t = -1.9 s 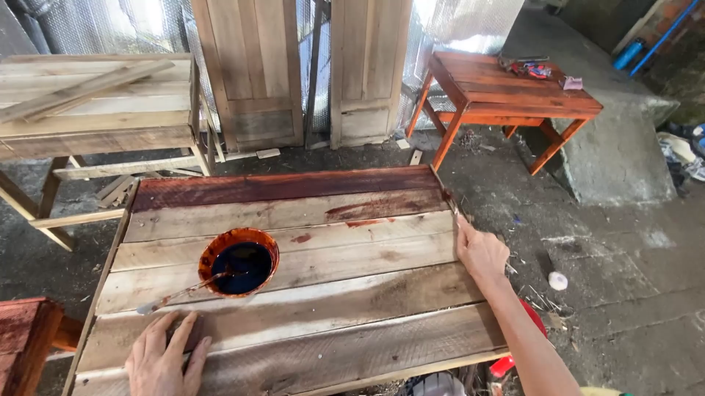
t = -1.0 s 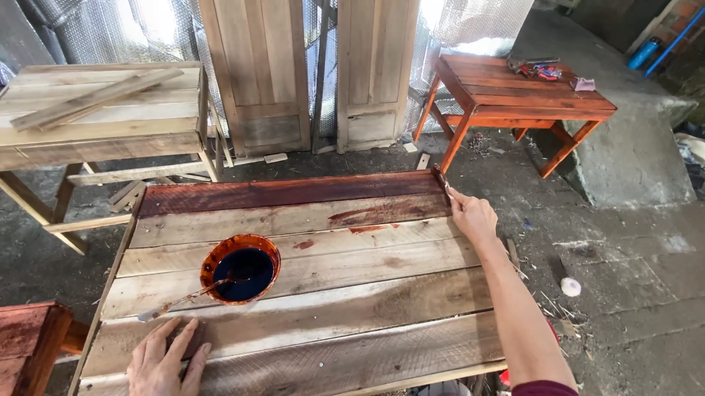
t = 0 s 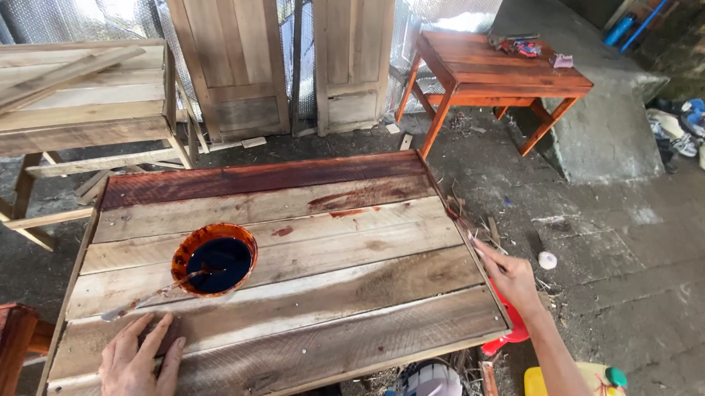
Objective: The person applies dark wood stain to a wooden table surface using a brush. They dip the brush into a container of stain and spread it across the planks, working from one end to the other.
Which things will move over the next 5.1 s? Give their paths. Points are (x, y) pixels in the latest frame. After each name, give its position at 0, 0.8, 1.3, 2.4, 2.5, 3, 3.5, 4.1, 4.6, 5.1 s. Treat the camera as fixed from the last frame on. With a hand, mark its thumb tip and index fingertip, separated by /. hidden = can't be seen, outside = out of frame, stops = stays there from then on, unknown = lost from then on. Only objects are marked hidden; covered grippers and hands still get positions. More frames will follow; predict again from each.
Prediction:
toothbrush used as stain brush: (466, 229) (464, 231) (492, 281) (493, 281) (506, 313) (498, 293) (508, 311) (523, 341) (533, 365) (512, 326)
right hand: (483, 258)/(476, 243) (483, 255)/(475, 240) (514, 321)/(507, 299) (514, 311)/(502, 294) (532, 354)/(520, 328) (521, 327)/(514, 309) (526, 343)/(519, 323) (542, 381)/(537, 355) outside/(543, 381) (521, 359)/(519, 335)

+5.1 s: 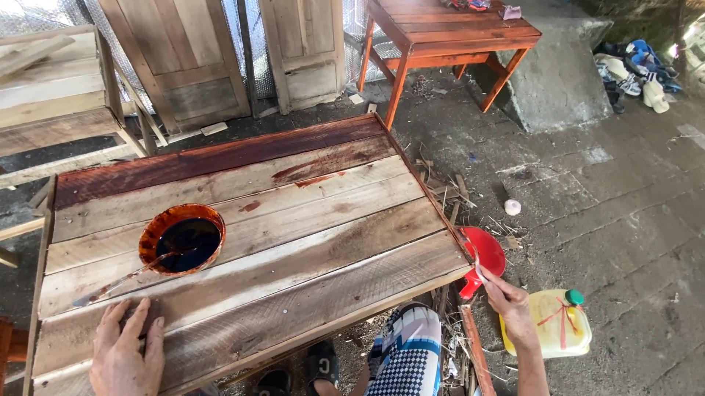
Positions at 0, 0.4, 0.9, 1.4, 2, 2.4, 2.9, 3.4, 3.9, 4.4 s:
toothbrush used as stain brush: (476, 262) (486, 274) (487, 273) (464, 231) (454, 210) (472, 242) (400, 214) (385, 171) (363, 154) (270, 203)
right hand: (485, 288)/(483, 269) (498, 298)/(492, 280) (497, 300)/(495, 281) (479, 251)/(471, 236) (471, 229)/(463, 217) (493, 264)/(483, 248) (420, 233)/(405, 215) (385, 176)/(396, 194) (367, 165)/(372, 164) (284, 218)/(279, 210)

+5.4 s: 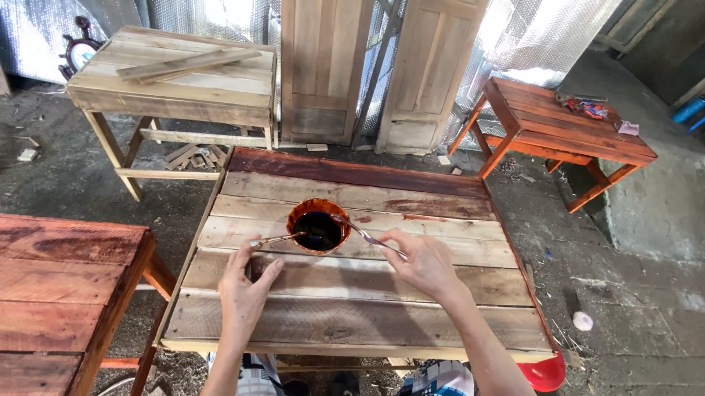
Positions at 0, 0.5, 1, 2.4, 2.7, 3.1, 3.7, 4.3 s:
toothbrush used as stain brush: (366, 236) (348, 225) (367, 228) (373, 213) (372, 218) (380, 228) (379, 228) (387, 226)
left hand: (281, 263)/(260, 235) (284, 267)/(268, 241) (284, 267)/(275, 244) stops
right hand: (384, 249)/(380, 246) (361, 225)/(360, 226) (378, 219)/(371, 230) (394, 206)/(392, 210) (392, 211)/(391, 216) (403, 223)/(403, 227) (401, 222)/(401, 226) (410, 221)/(405, 232)

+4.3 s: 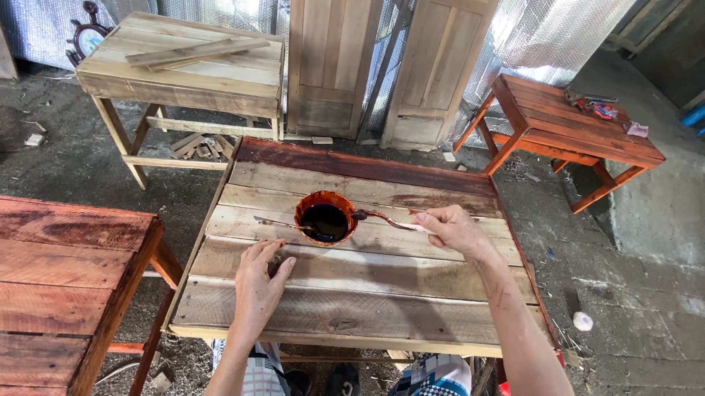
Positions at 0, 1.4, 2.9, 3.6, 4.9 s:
toothbrush used as stain brush: (393, 222) (492, 220) (376, 198) (396, 218) (352, 206)
orange bowl of stain: (325, 218) (325, 218) (264, 221) stops
left hand: (291, 259)/(284, 240) (292, 262)/(285, 243) (256, 241)/(231, 216) (245, 259)/(201, 244) (331, 313)/(316, 281)
right hand: (416, 218)/(410, 229) (507, 229)/(499, 228) (382, 211)/(379, 208) (395, 218)/(399, 242) (363, 227)/(370, 223)

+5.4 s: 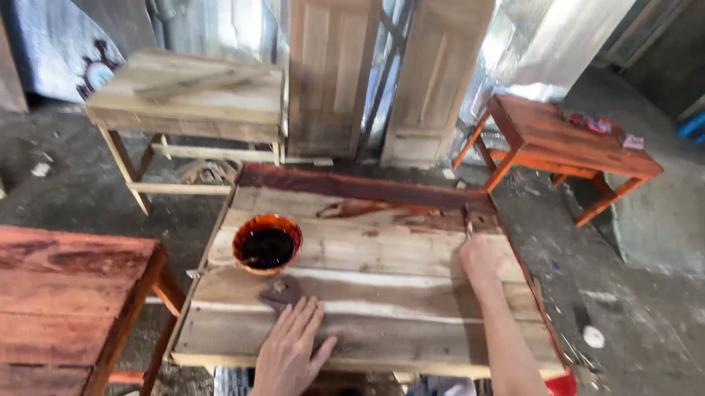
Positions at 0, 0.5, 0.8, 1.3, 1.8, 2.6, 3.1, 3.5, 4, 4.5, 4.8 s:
toothbrush used as stain brush: (468, 224) (436, 241) (455, 245) (446, 242) (351, 250) (461, 243) (442, 244) (372, 237) (356, 228) (381, 232) (390, 250)
right hand: (470, 240)/(475, 252) (450, 258)/(449, 258) (468, 262)/(471, 269) (451, 252)/(453, 265) (366, 272)/(366, 273) (460, 254)/(467, 278) (447, 252)/(451, 270) (384, 256)/(389, 262) (366, 235)/(373, 261) (394, 249)/(393, 246) (405, 262)/(407, 278)

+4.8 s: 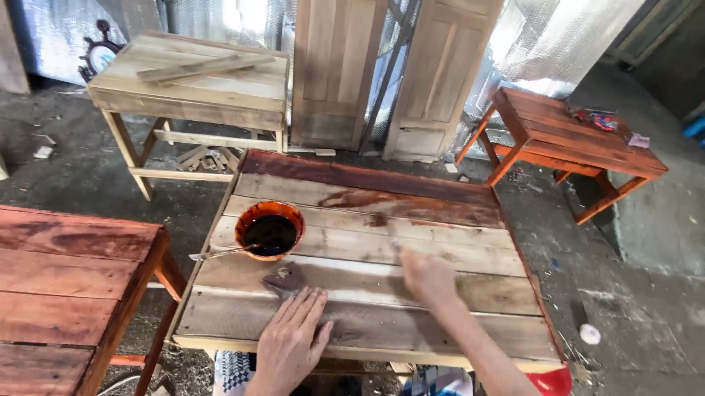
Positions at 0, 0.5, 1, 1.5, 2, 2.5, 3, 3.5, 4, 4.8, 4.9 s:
toothbrush used as stain brush: (391, 239) (459, 249) (491, 245) (506, 236) (379, 245) (421, 238) (360, 243) (302, 230) (314, 229) (332, 237) (332, 236)
right hand: (406, 251)/(407, 267) (468, 263)/(477, 277) (496, 261)/(501, 271) (504, 249)/(506, 255) (396, 267)/(392, 256) (434, 252)/(431, 265) (378, 257)/(369, 259) (317, 238)/(315, 232) (328, 232)/(326, 250) (346, 239)/(337, 254) (345, 239)/(336, 254)

